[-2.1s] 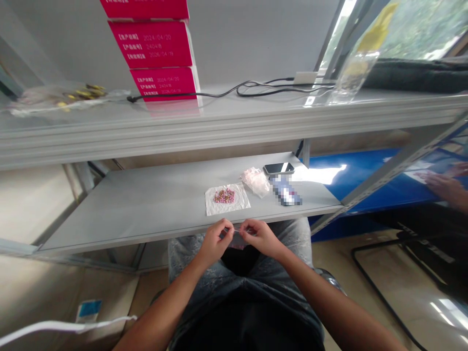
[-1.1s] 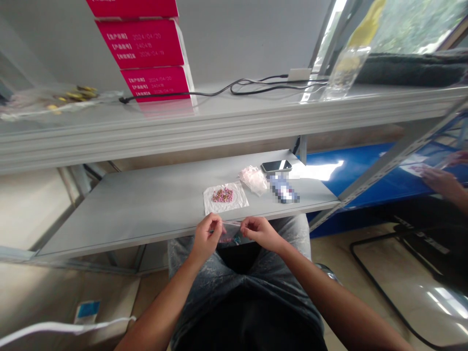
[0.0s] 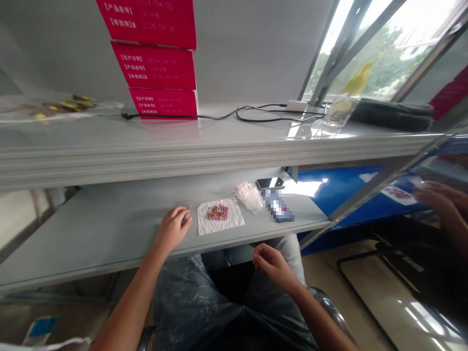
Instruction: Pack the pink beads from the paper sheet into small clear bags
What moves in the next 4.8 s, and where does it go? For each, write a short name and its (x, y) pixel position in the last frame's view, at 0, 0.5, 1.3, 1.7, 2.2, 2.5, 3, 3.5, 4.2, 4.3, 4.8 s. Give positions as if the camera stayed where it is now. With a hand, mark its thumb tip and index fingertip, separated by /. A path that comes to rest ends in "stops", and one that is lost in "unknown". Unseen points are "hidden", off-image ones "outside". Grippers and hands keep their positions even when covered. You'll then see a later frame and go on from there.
small clear zip bag: hidden hidden hidden (253, 202) (244, 229) (230, 267) (228, 261) (231, 278) (233, 270) (234, 270) (231, 267)
left hand: (190, 218)/(192, 213) (187, 215)/(187, 203) (179, 219)/(184, 216) (187, 232)/(192, 229) (210, 242)/(216, 241) (214, 260)/(219, 262) (210, 257)/(214, 259) (234, 265)/(232, 276) (235, 266)/(234, 273) (234, 265)/(234, 271) (228, 270)/(231, 258)
right hand: (254, 254)/(255, 260) (267, 212)/(264, 215) (262, 187)/(260, 188) (262, 191)/(261, 191) (255, 226)/(258, 225) (240, 256)/(237, 250) (238, 264)/(236, 253) (232, 278)/(231, 269) (233, 274)/(233, 267) (232, 273)/(233, 267) (233, 268)/(233, 264)

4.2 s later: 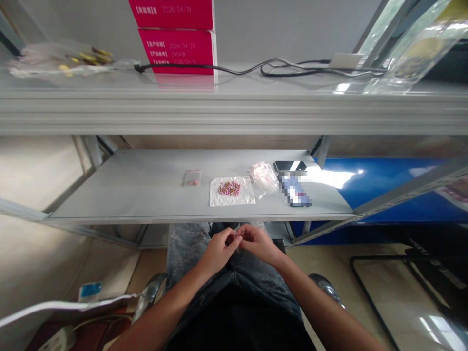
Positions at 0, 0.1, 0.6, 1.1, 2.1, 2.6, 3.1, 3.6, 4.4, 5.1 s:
small clear zip bag: (238, 241) (238, 241) (236, 238) (235, 239) (234, 237) (230, 242) (232, 255) (224, 246) (214, 195) (216, 195)
left hand: (240, 238)/(238, 243) (239, 236)/(238, 242) (233, 240)/(237, 231) (242, 248)/(242, 226) (237, 239)/(240, 232) (239, 249)/(241, 247) (231, 265)/(237, 260) (224, 250)/(228, 247) (219, 198)/(216, 197) (220, 197)/(219, 192)
right hand: (237, 244)/(237, 238) (236, 243)/(238, 238) (238, 239)/(238, 236) (239, 238)/(241, 230) (240, 246)/(233, 237) (237, 256)/(230, 255) (227, 278)/(231, 270) (230, 262)/(220, 250) (245, 202)/(242, 203) (235, 192)/(233, 191)

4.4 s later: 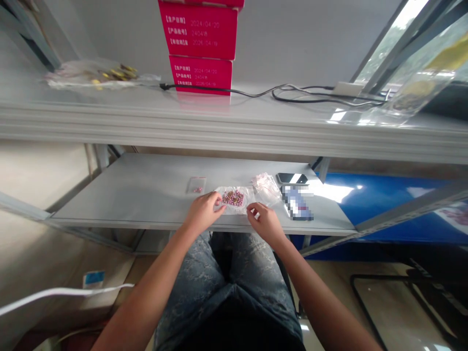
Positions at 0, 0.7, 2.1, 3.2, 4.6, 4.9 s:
right hand: (249, 213)/(246, 213) (238, 202)/(236, 201) (246, 205)/(245, 205) (230, 199)/(227, 199) (239, 202)/(237, 202) (238, 206)/(237, 205)

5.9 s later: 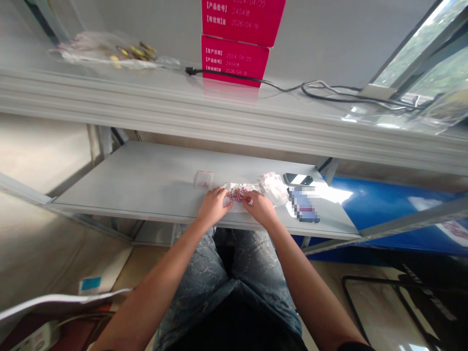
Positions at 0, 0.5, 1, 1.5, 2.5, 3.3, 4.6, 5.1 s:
small clear zip bag: (227, 200) (227, 200) (227, 200) (226, 201) (227, 199) (226, 200) (248, 247) (247, 243)
left hand: (231, 202)/(230, 198) (230, 202)/(229, 198) (230, 202)/(229, 197) (231, 202)/(229, 198) (232, 202)/(230, 198) (231, 201)/(230, 197) (247, 236)/(249, 235) (243, 231)/(241, 233)
right hand: (247, 203)/(244, 202) (247, 201)/(245, 200) (240, 195)/(237, 196) (248, 201)/(244, 201) (247, 205)/(242, 202) (241, 191)/(241, 194) (256, 240)/(253, 249) (254, 240)/(255, 250)

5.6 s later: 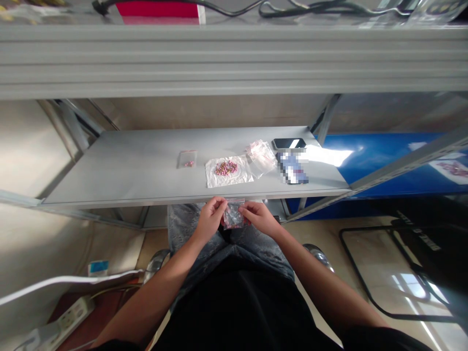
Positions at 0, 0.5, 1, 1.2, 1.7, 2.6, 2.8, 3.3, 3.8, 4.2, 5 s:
small clear zip bag: (233, 214) (232, 217) (225, 215) (210, 199) (210, 177) (209, 183) (225, 211) (235, 215) (233, 215) (235, 216) (231, 217)
left hand: (227, 202)/(227, 206) (238, 215)/(240, 211) (234, 216)/(237, 214) (219, 197)/(218, 200) (214, 177)/(213, 176) (218, 182)/(217, 182) (227, 203)/(234, 208) (236, 209)/(236, 218) (237, 211)/(237, 215) (236, 213)/(237, 215) (234, 214)/(236, 217)
right hand: (239, 209)/(241, 217) (235, 220)/(235, 227) (233, 224)/(233, 226) (239, 196)/(236, 199) (227, 175)/(227, 174) (235, 198)/(234, 201) (240, 211)/(238, 212) (237, 215)/(237, 218) (242, 212)/(242, 217) (243, 215)/(242, 219) (241, 216)/(240, 218)

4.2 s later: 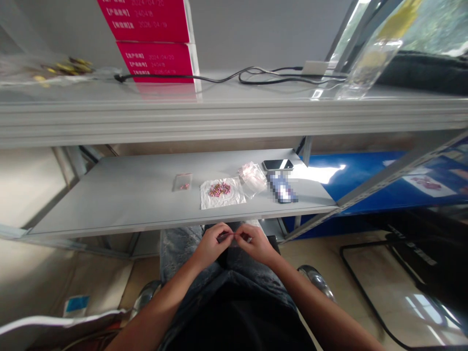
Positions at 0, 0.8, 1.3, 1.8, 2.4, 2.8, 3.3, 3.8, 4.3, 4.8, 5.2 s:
small clear zip bag: (230, 239) (227, 240) (227, 239) (229, 240) (234, 236) (233, 232) (232, 238) (230, 243) (201, 212) (180, 181) (182, 187)
left hand: (231, 236)/(233, 238) (230, 237)/(231, 240) (229, 237)/(231, 240) (228, 234)/(229, 237) (225, 232)/(226, 234) (223, 230)/(225, 232) (228, 229)/(229, 232) (226, 228)/(227, 231) (194, 199)/(195, 199) (177, 174)/(177, 175) (176, 180)/(178, 179)
right hand: (238, 238)/(237, 242) (236, 239)/(235, 240) (237, 239)/(234, 240) (238, 236)/(237, 239) (243, 229)/(244, 232) (242, 231)/(242, 233) (238, 235)/(241, 239) (236, 235)/(250, 246) (240, 234)/(247, 245) (242, 228)/(249, 239) (241, 229)/(246, 239)

